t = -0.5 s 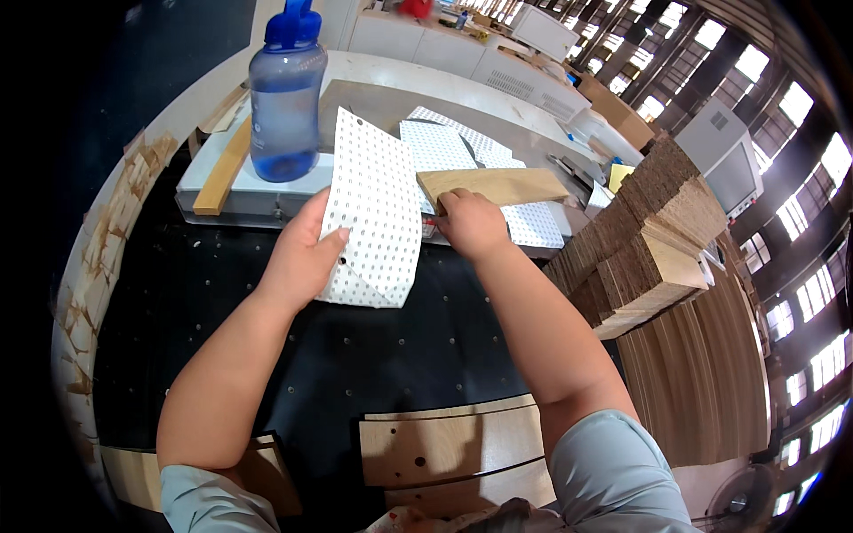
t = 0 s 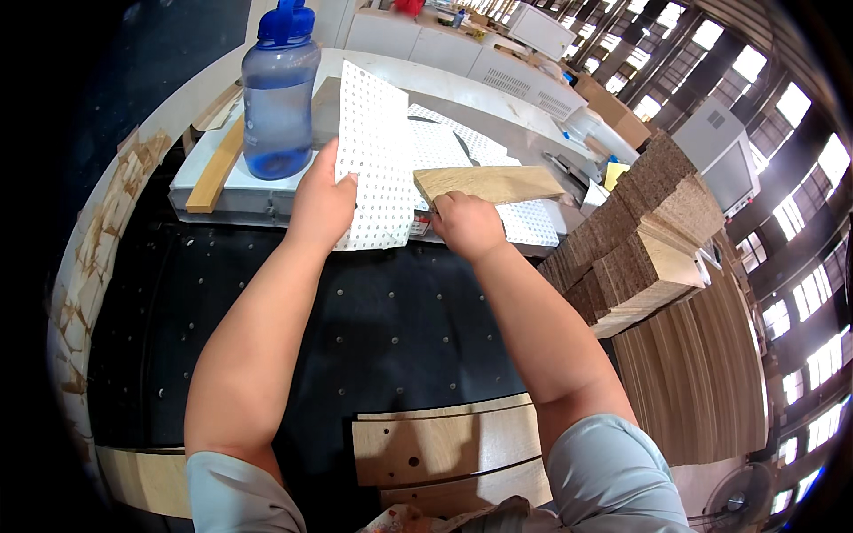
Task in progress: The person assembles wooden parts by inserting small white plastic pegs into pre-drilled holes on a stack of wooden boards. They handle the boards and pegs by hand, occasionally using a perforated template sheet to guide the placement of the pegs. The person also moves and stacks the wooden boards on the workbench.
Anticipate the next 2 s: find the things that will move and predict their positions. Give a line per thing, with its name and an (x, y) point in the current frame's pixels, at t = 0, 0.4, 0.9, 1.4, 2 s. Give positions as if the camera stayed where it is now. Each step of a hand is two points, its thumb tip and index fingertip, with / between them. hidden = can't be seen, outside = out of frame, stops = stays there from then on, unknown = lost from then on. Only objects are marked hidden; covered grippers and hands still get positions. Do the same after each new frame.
white dotted sticker sheet: (375, 163) (391, 190) (387, 176) (416, 160) (384, 180)
small light wooden board: (489, 184) (493, 184) (495, 181) (506, 189) (502, 188)
left hand: (352, 176)/(352, 143) (361, 186)/(365, 158) (358, 172)/(355, 137) (384, 158)/(381, 129) (353, 175)/(366, 139)
right hand: (438, 216)/(446, 213) (443, 213)/(454, 213) (450, 210)/(459, 209) (446, 229)/(453, 227) (461, 227)/(469, 224)

